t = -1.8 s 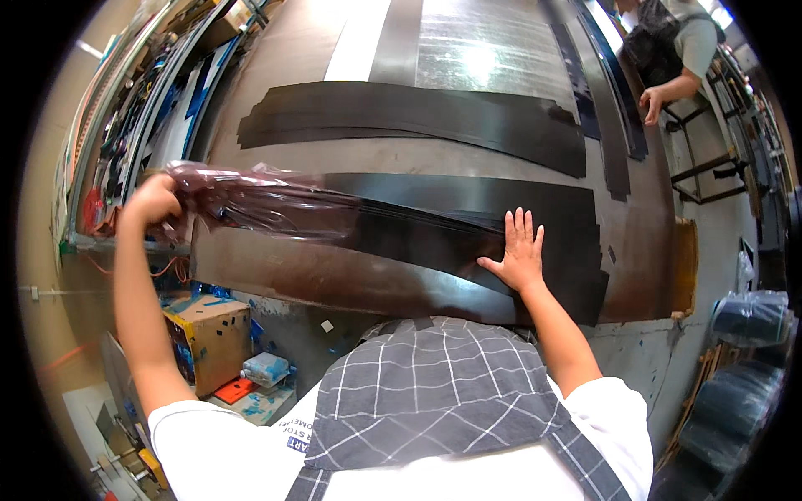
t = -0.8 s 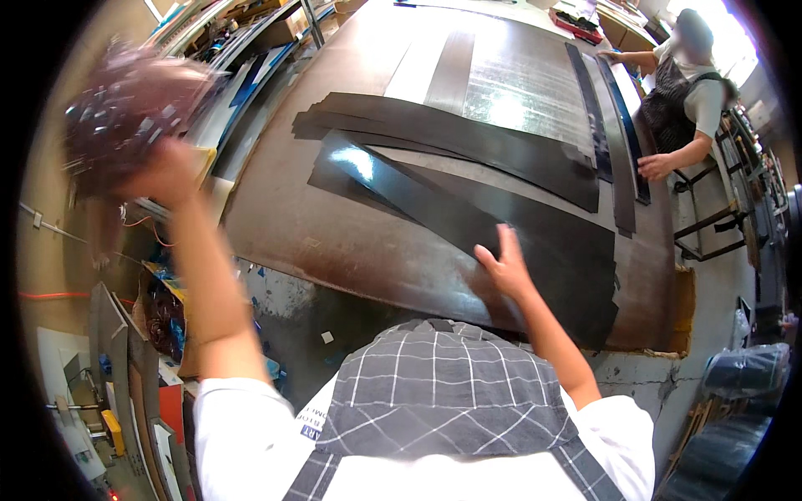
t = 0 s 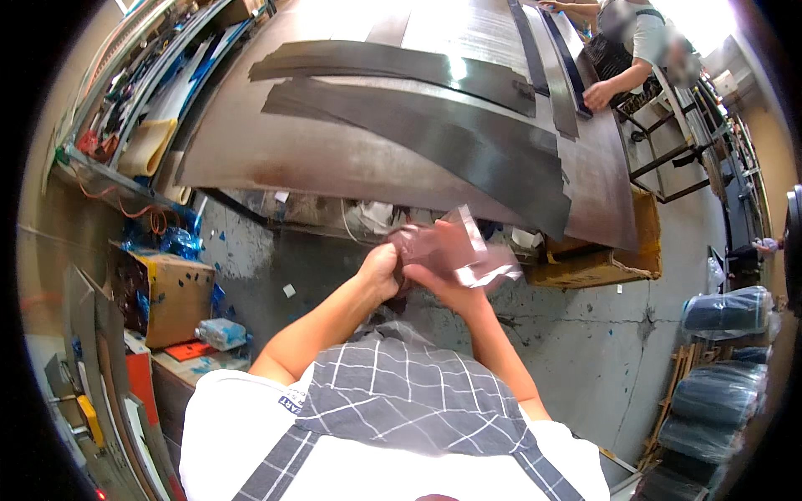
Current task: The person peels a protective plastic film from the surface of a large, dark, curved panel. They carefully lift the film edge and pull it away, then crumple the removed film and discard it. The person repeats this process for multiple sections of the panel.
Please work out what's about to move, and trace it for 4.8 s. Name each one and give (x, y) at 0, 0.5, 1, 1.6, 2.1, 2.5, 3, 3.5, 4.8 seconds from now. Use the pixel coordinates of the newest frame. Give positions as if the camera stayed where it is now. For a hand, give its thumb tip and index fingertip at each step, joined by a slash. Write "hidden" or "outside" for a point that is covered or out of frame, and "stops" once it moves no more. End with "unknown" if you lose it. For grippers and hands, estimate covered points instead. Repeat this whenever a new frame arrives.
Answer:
reddish translucent plastic film: (445, 252) (325, 268) (191, 280) (197, 272) (225, 285) (135, 279) hidden hidden hidden
stack of long black panels: (457, 123) (457, 123) (457, 123) (457, 123) (457, 123) (457, 123) (457, 123) (457, 123) (398, 117)
left hand: (411, 235)/(429, 237) (297, 279)/(290, 253) (196, 282)/(184, 278) (197, 290)/(181, 270) (221, 303)/(208, 285) (136, 291)/(150, 292) (269, 329)/(274, 326) (338, 176)/(343, 166) (361, 114)/(360, 98)
right hand: (412, 261)/(423, 241) (319, 274)/(329, 248) (197, 310)/(183, 287) (207, 282)/(195, 247) (229, 291)/(235, 274) (260, 278)/(271, 272) (337, 304)/(352, 295) (423, 210)/(438, 206) (443, 125)/(449, 117)

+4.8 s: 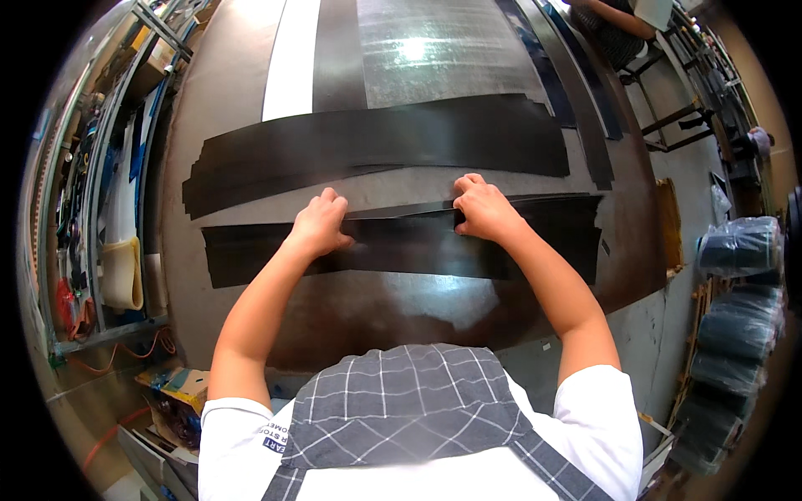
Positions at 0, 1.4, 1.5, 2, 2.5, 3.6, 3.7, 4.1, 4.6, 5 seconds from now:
stack of long black panels: (401, 242) (357, 158) (356, 160) (367, 187) (417, 53) (437, 101) (434, 96) (419, 50) stops
stack of long black panels: (376, 140) (354, 156) (353, 158) (365, 185) (416, 49) (437, 100) (434, 95) (419, 50) stops
left hand: (349, 242)/(338, 219) (362, 190)/(370, 193) (360, 187)/(370, 193) (311, 196)/(332, 181) outside (423, 153)/(426, 142) (421, 136)/(423, 128) (401, 106)/(383, 85) (275, 313)/(245, 303) (254, 416)/(246, 398)
right hand: (459, 229)/(464, 214) (409, 143)/(413, 129) (409, 147)/(409, 134) (408, 182)/(402, 165) (467, 67)/(461, 29) (443, 70)/(445, 74) (442, 55)/(462, 58) (533, 160)/(553, 146) (542, 222)/(563, 228) (254, 342)/(247, 310)

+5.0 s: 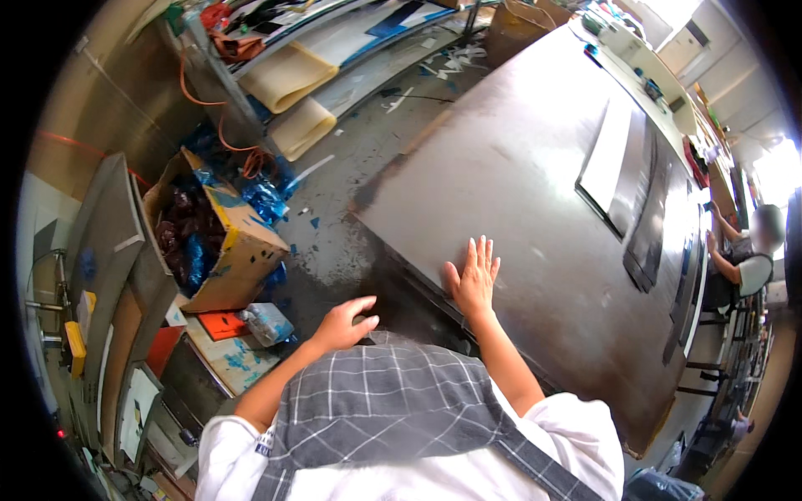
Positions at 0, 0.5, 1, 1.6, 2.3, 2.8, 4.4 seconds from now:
left hand: (375, 321)/(373, 298) (288, 243)/(290, 234) (250, 229)/(249, 230) (336, 97)/(340, 99) (387, 88)/(381, 90) (542, 47)/(543, 49) (575, 48)/(578, 48)
right hand: (449, 267)/(475, 242) (395, 212)/(424, 193) (403, 142)/(433, 126) (423, 152)/(448, 145) (502, 89)/(516, 94) (513, 112)/(516, 121) (524, 91)/(529, 96)

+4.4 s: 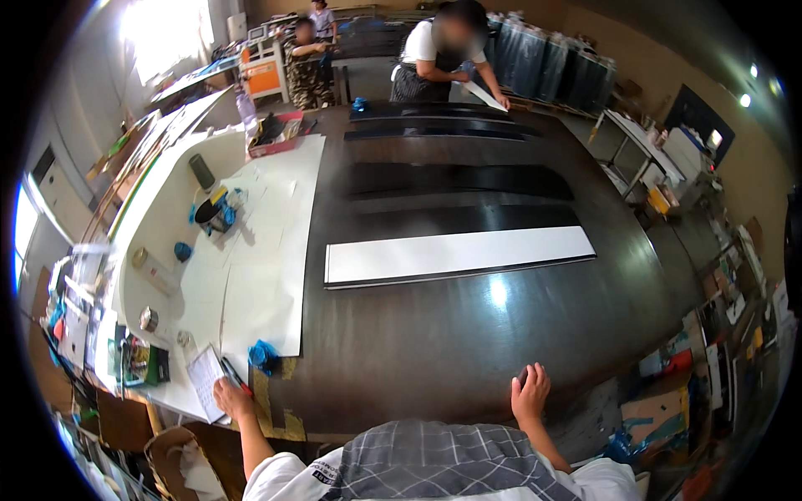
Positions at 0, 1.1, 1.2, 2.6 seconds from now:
left hand: (231, 386)/(226, 380) (428, 284)/(420, 266) (430, 274)/(420, 256) (416, 216)/(405, 218)
right hand: (514, 381)/(530, 367) (543, 366)/(559, 350) (548, 360)/(564, 345) (510, 208)/(516, 210)

